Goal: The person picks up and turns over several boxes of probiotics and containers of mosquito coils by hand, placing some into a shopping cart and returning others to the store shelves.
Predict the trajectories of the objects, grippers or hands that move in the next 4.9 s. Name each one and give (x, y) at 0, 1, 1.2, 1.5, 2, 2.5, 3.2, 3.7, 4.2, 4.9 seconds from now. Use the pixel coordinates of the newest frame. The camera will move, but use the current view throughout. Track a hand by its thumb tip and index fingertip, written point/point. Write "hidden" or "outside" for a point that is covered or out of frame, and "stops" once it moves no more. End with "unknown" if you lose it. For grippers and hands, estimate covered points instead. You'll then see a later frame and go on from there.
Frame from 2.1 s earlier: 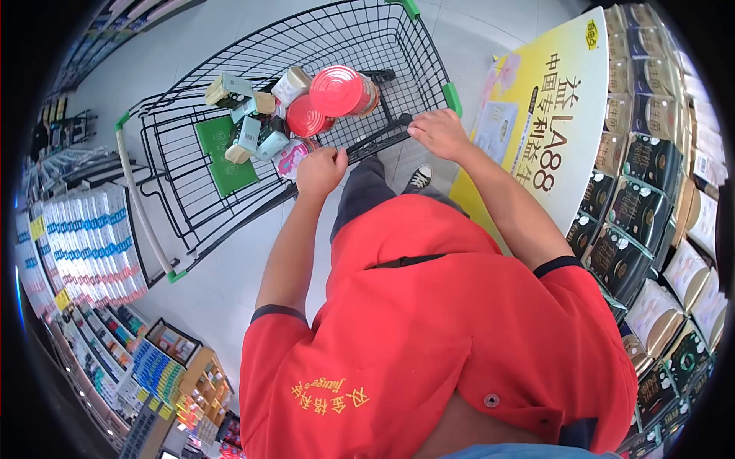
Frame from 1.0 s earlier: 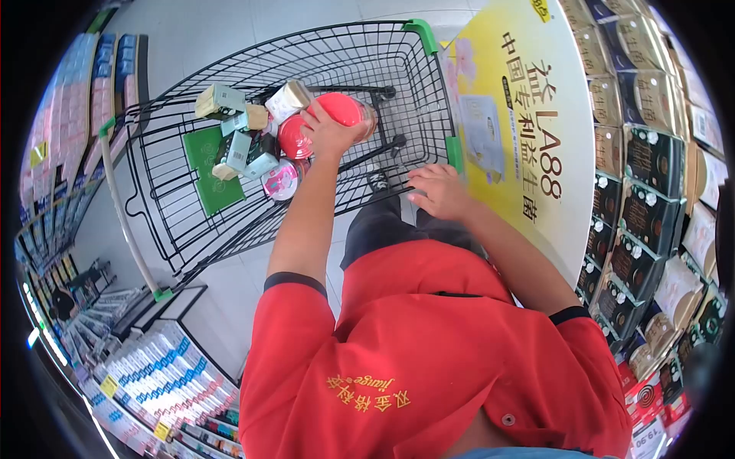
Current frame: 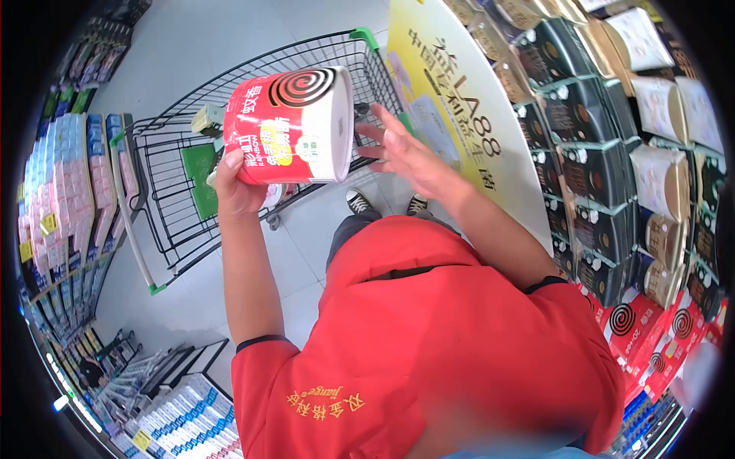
red mosquito coil tub: (288, 126) (618, 172) (625, 158) (652, 90) hidden (648, 39) (683, 145) (698, 174) (688, 177) (692, 206)
left hand: (231, 154)/(258, 120) (614, 131)/(577, 91) (609, 86)/(585, 73) unknown
right hand: (380, 132)/(374, 115) (607, 235)/(614, 140) (612, 236)/(627, 150) (588, 220)/(603, 206) (625, 224)/(632, 224) (624, 218)/(630, 216) (693, 227)/(671, 147) (667, 234)/(701, 199) (687, 206)/(678, 146) (696, 241)/(678, 158)

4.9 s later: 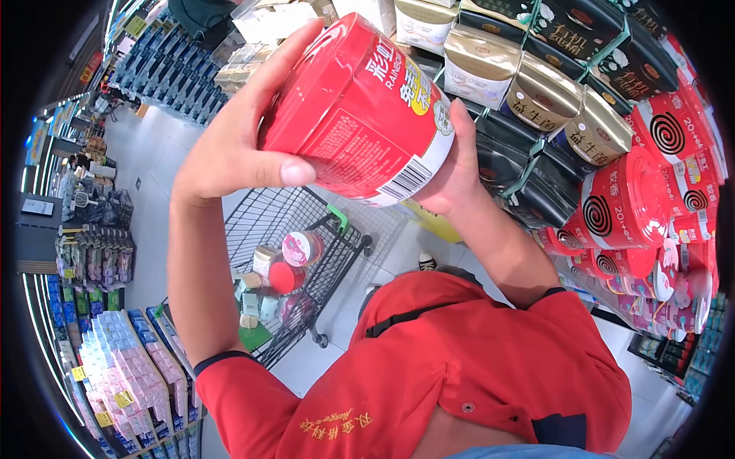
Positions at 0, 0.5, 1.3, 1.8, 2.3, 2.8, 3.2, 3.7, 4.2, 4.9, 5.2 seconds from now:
red mosquito coil tub: (357, 111) (326, 85) (353, 7) (296, 8) (335, 7) (348, 45) (351, 51) (319, 58) (338, 54) stops
left hand: (313, 158)/(318, 28) (307, 81)/(279, 6) outside outside (349, 5)/outside (360, 45)/(335, 7) (365, 48)/(337, 10) (334, 73)/(283, 27) (341, 65)/(316, 16) (326, 51)/(267, 42) (359, 45)/outside
right hand: (466, 90)/(386, 75) (434, 156)/(438, 131) (445, 143)/(444, 130) (444, 139)/(443, 125) (443, 139)/(442, 125) (441, 139)/(441, 127) (441, 140)/(441, 130) (440, 142)/(441, 131) (422, 140)/(422, 127) (382, 173)/(377, 157) (375, 185)/(369, 171)

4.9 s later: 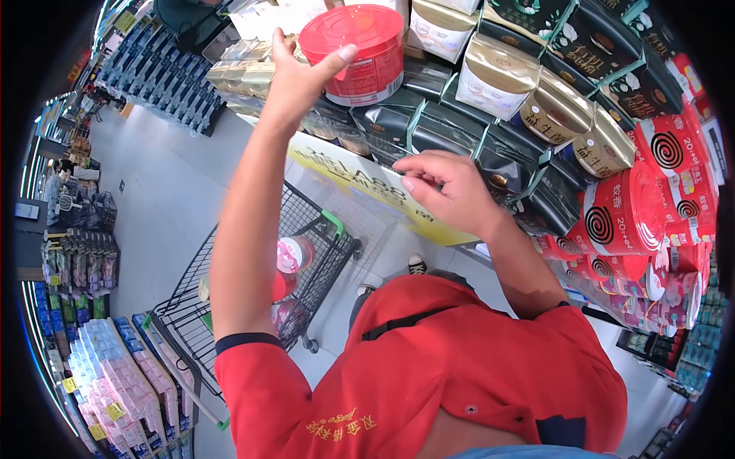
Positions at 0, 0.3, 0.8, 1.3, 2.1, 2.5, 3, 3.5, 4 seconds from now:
red mosquito coil tub: (357, 54) (359, 55) (388, 60) (422, 66) (404, 71) stops
red mosquito coil tub: (283, 285) (283, 285) (283, 285) (283, 285) (283, 285) (283, 285) (275, 277) (281, 280) (247, 295)
wire shopping cart with green trim: (276, 287) (276, 287) (276, 287) (276, 287) (276, 287) (239, 309) (238, 298) (238, 293) (245, 297)
left hand: (354, 49)/(278, 34) (391, 47)/outside (422, 41)/outside (455, 60)/(420, 16) (260, 329)/(254, 328) (236, 318)/(230, 315) (282, 281)/(258, 274) (288, 284)/(266, 268) (224, 305)/(227, 297)
right hand: (407, 186)/(400, 168) (399, 198)/(392, 183) (439, 214)/(431, 201) (431, 217)/(422, 203) (331, 246)/(330, 241) (295, 269)/(305, 269) (298, 263)/(304, 263) stops

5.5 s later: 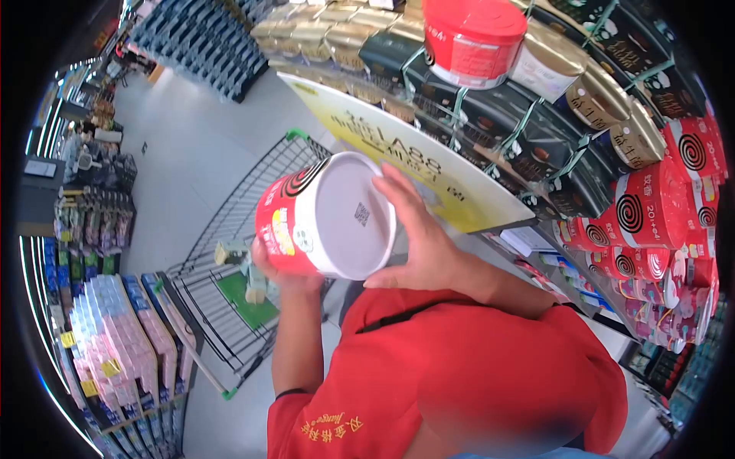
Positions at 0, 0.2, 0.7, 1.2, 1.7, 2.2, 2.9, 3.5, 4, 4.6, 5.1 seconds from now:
red mosquito coil tub: (326, 217) (264, 136) (299, 3) outside outside outside outside outside (322, 101) (384, 164) (541, 280)
left hand: (250, 243)/(281, 193) (192, 154)/(216, 114) outside outside outside outside (333, 7)/outside outside (252, 100)/(288, 73) (284, 167)/(344, 126) (462, 309)/(517, 196)
right hand: (368, 282)/(382, 177) (385, 270)/(387, 188) (435, 246)/(441, 209) (437, 249)/(443, 226) (444, 241)/(448, 222) (443, 231)/(445, 217) (442, 236)/(444, 224) (435, 239)/(435, 226) (403, 209)/(412, 175) (375, 262)/(457, 161) (546, 367)/(587, 282)

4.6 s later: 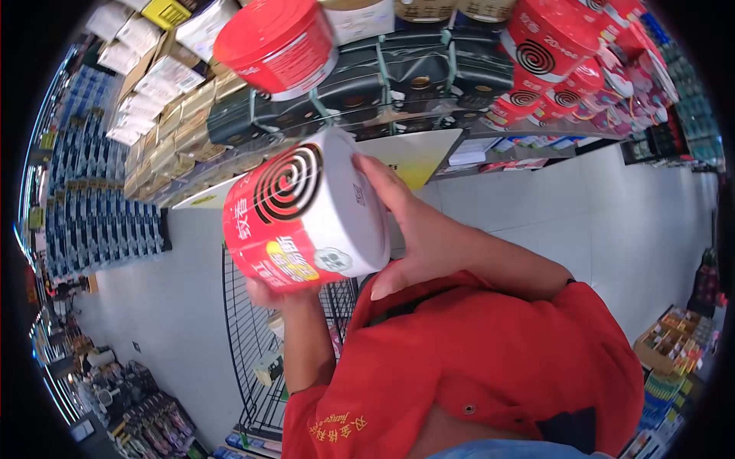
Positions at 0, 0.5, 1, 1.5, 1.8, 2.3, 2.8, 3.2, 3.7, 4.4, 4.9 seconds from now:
red mosquito coil tub: (307, 212) (537, 186) (702, 148) (667, 76) (662, 71) (600, 150) (550, 165) (565, 178) (622, 156) (638, 83) (624, 74)
left hand: (237, 290)/(249, 214) (477, 280)/(435, 139) (427, 214)/(421, 196) (368, 200)/(369, 203) (374, 200)/(375, 200) (554, 197)/(526, 124) (531, 141)/(530, 136) (569, 149)/(552, 133) (551, 122)/(538, 112) (421, 161)/(429, 153) (412, 164)/(416, 159)
right hand: (374, 299)/(360, 156) (584, 248)/(553, 147) (715, 182)/(709, 154) unknown

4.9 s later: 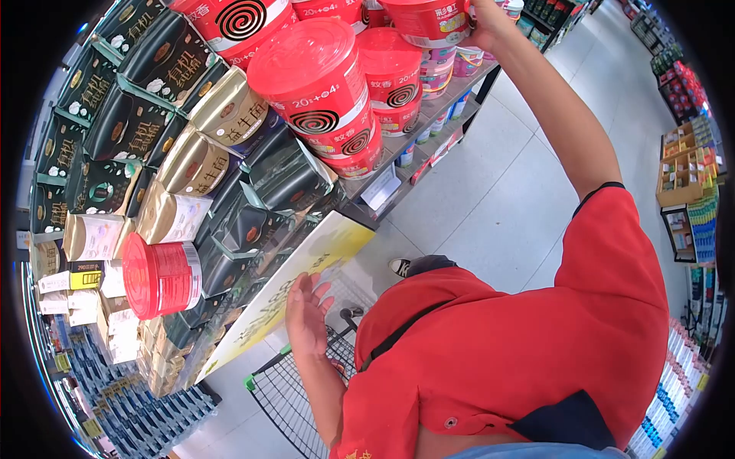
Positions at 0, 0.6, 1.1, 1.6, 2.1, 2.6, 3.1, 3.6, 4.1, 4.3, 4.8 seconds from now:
red mosquito coil tub: (427, 18) (405, 2) (387, 18) (377, 24) hidden hidden hidden hidden hidden hidden hidden
pink tub with yellow handle: hidden hidden hidden hidden hidden (389, 405) (389, 405) (388, 405) (389, 401) (387, 403) (370, 414)
wire shopping cart with green trim: (301, 390) (301, 390) (301, 390) (301, 390) (301, 390) (301, 390) (301, 390) (369, 449) (366, 444) (364, 449) (357, 457)
left hand: (296, 292)/(305, 273) (271, 294)/(275, 276) (259, 282)/(255, 263) (273, 279)/(270, 262) (302, 319)/(290, 311) (363, 402)/(353, 403) (397, 451)/(393, 453) (384, 409)/(392, 414) (375, 399)/(401, 416) (375, 402)/(399, 419) (358, 424)/(377, 421)
right hand: outside outside outside outside/(413, 27) outside (326, 326)/(320, 321) (338, 403)/(338, 397) (331, 391)/(334, 382) stops

